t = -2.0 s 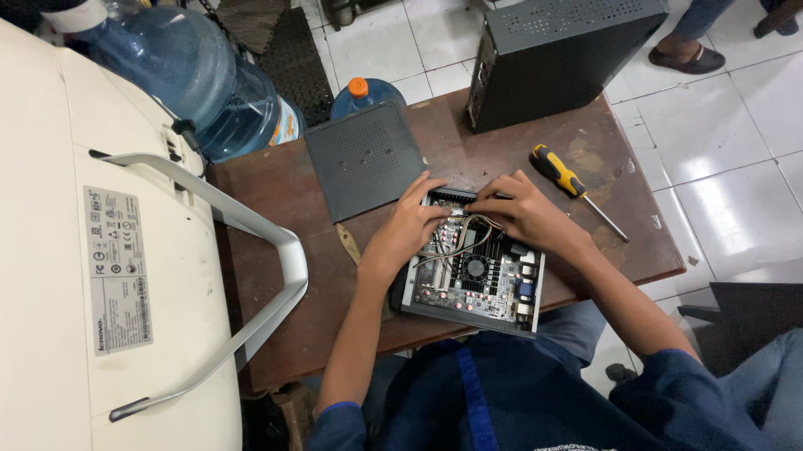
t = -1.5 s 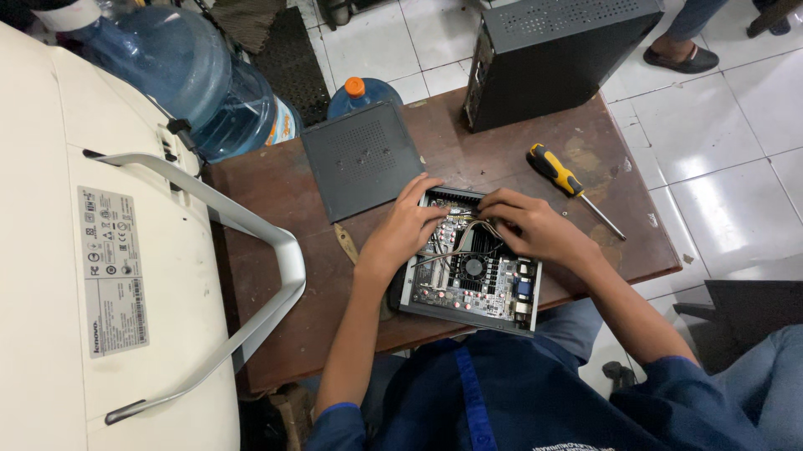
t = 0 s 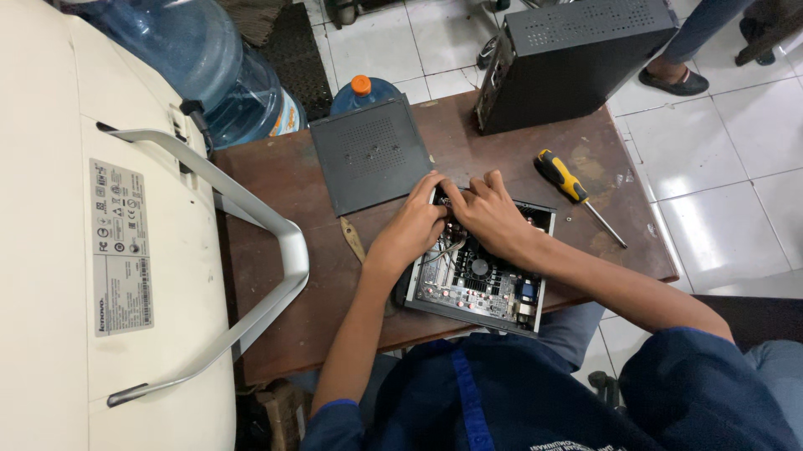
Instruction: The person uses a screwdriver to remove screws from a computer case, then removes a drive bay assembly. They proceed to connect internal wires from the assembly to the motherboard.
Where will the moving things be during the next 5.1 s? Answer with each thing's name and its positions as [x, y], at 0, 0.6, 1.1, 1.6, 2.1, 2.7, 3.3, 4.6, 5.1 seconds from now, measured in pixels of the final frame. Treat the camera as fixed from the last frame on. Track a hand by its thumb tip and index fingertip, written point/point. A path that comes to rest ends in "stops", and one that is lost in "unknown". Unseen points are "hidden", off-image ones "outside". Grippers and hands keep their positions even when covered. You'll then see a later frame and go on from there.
bundle of internal wires with connectors: [457, 236] [471, 228] [478, 241] [481, 238] [480, 234] [479, 229] [479, 233] [469, 236] [457, 244]
left hand: [441, 227]/[446, 220] [444, 226]/[455, 210] [447, 225]/[453, 211] [481, 242]/[497, 219] [481, 227]/[489, 220] [474, 213]/[475, 199] [472, 208]/[480, 204] [435, 224]/[452, 218] [432, 226]/[441, 226]
right hand: [470, 204]/[447, 180] [481, 217]/[471, 198] [502, 260]/[484, 258] [492, 239]/[483, 235] [490, 224]/[483, 213] [485, 213]/[479, 210] [480, 211]/[478, 208] [470, 212]/[468, 215] [459, 220]/[454, 216]

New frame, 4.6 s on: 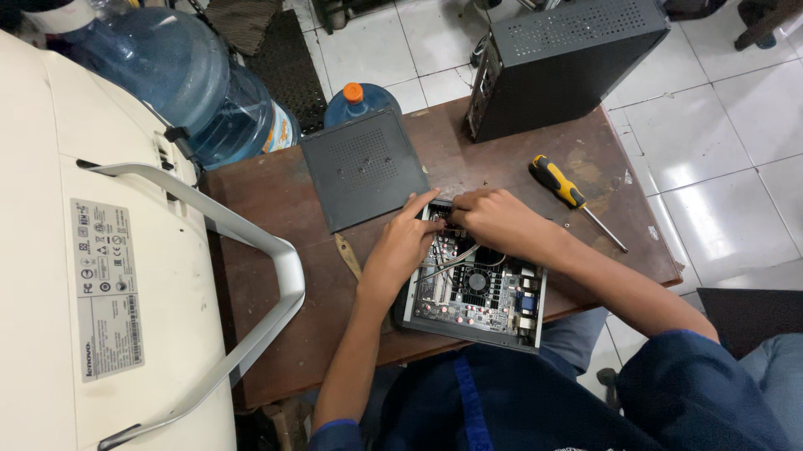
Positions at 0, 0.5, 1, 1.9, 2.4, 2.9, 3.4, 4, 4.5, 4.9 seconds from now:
left hand: [431, 235]/[448, 228] [428, 237]/[438, 237] [432, 242]/[443, 226] [431, 237]/[443, 220] [429, 236]/[433, 229] [431, 233]/[433, 224] [456, 243]/[466, 222] [442, 234]/[451, 220] [442, 256]/[450, 255] [435, 270]/[446, 271]
right hand: [466, 221]/[465, 224] [456, 229]/[451, 225] [463, 227]/[458, 224] [462, 227]/[457, 224] [459, 226]/[453, 224] [468, 234]/[462, 234] [468, 238]/[459, 230] [462, 233]/[459, 220] [466, 235]/[463, 238] [459, 238]/[459, 239]

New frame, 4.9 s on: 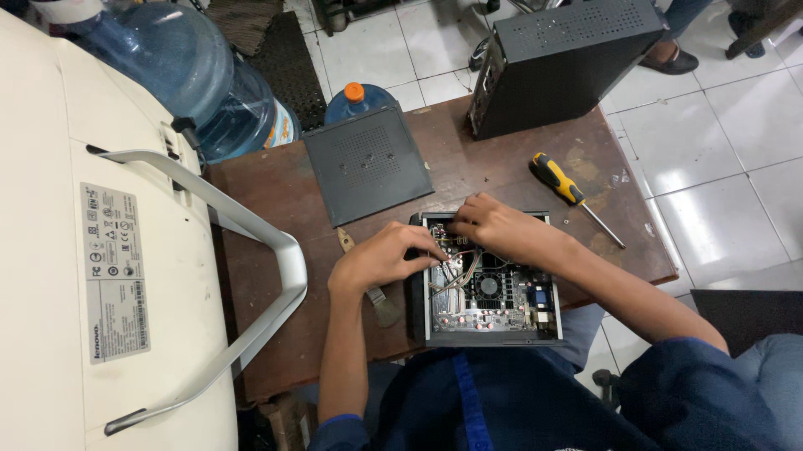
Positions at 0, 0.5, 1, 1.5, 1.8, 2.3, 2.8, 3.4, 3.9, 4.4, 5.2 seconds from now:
right hand: [461, 232]/[461, 233] [460, 233]/[448, 232] [466, 232]/[437, 216] [460, 231]/[447, 223] [455, 233]/[446, 227] [467, 222]/[449, 222] [467, 218]/[457, 210] [471, 223]/[462, 213] [465, 226]/[459, 232] [459, 235]/[456, 236] [458, 233]/[449, 229]

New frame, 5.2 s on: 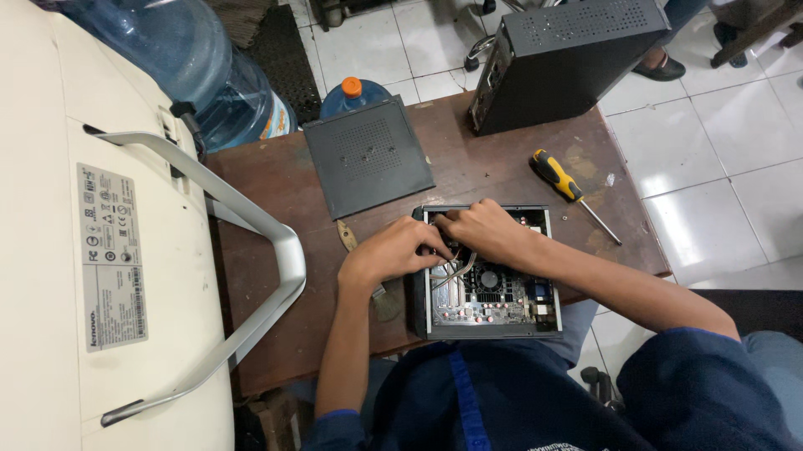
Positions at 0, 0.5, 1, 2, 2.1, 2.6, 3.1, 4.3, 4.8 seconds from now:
bundle of internal wires with connectors: [464, 258] [466, 255] [468, 264] [466, 265] [465, 264] [467, 264] [471, 258] [474, 244] [471, 252]
left hand: [441, 264]/[451, 261] [441, 254]/[441, 244] [440, 258]/[434, 200] [435, 257]/[432, 207] [436, 254]/[433, 205] [443, 263]/[440, 213] [431, 259]/[435, 209] stops
right hand: [459, 229]/[450, 225] [480, 222]/[457, 210] [480, 232]/[452, 208] [464, 226]/[424, 194] [469, 227]/[426, 193] [473, 226]/[424, 195] [461, 224]/[425, 222] [460, 210]/[457, 211] [450, 225]/[429, 224]

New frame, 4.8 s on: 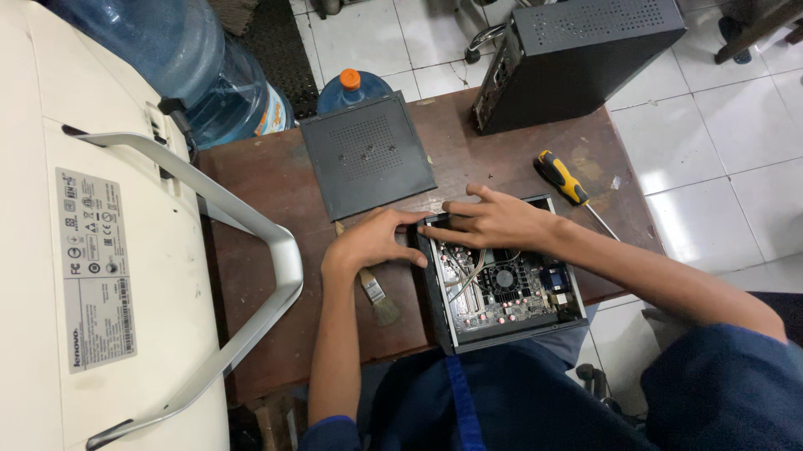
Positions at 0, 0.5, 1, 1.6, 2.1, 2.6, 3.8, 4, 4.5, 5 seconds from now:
open mini computer case with motherboard: [499, 273] [501, 273] [508, 275] [518, 277] stops
bundle of internal wires with connectors: [474, 259] [474, 261] [482, 267] [493, 272] [491, 276] [490, 275] [491, 277] stops
left hand: [433, 268]/[432, 214] [431, 267]/[434, 227] [434, 275]/[438, 228] [447, 288]/[443, 233] stops
right hand: [453, 231]/[431, 229] [449, 226]/[424, 216] [451, 237]/[427, 230] [470, 244]/[441, 240] [467, 238]/[440, 225] [483, 226]/[453, 202] [470, 227]/[443, 205] stops

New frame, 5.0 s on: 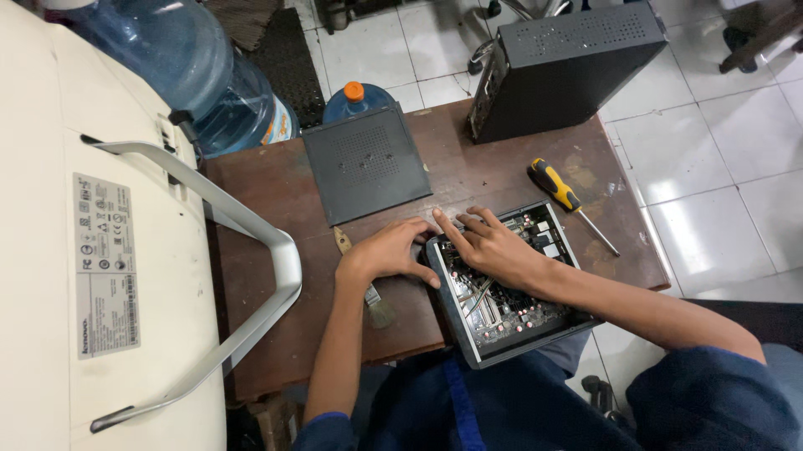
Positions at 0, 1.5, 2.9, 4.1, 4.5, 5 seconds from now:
right hand: [464, 235]/[439, 213] [467, 235]/[441, 210] [462, 236]/[438, 217] [457, 240]/[427, 226] [460, 243]/[438, 230] [456, 251]/[425, 247]

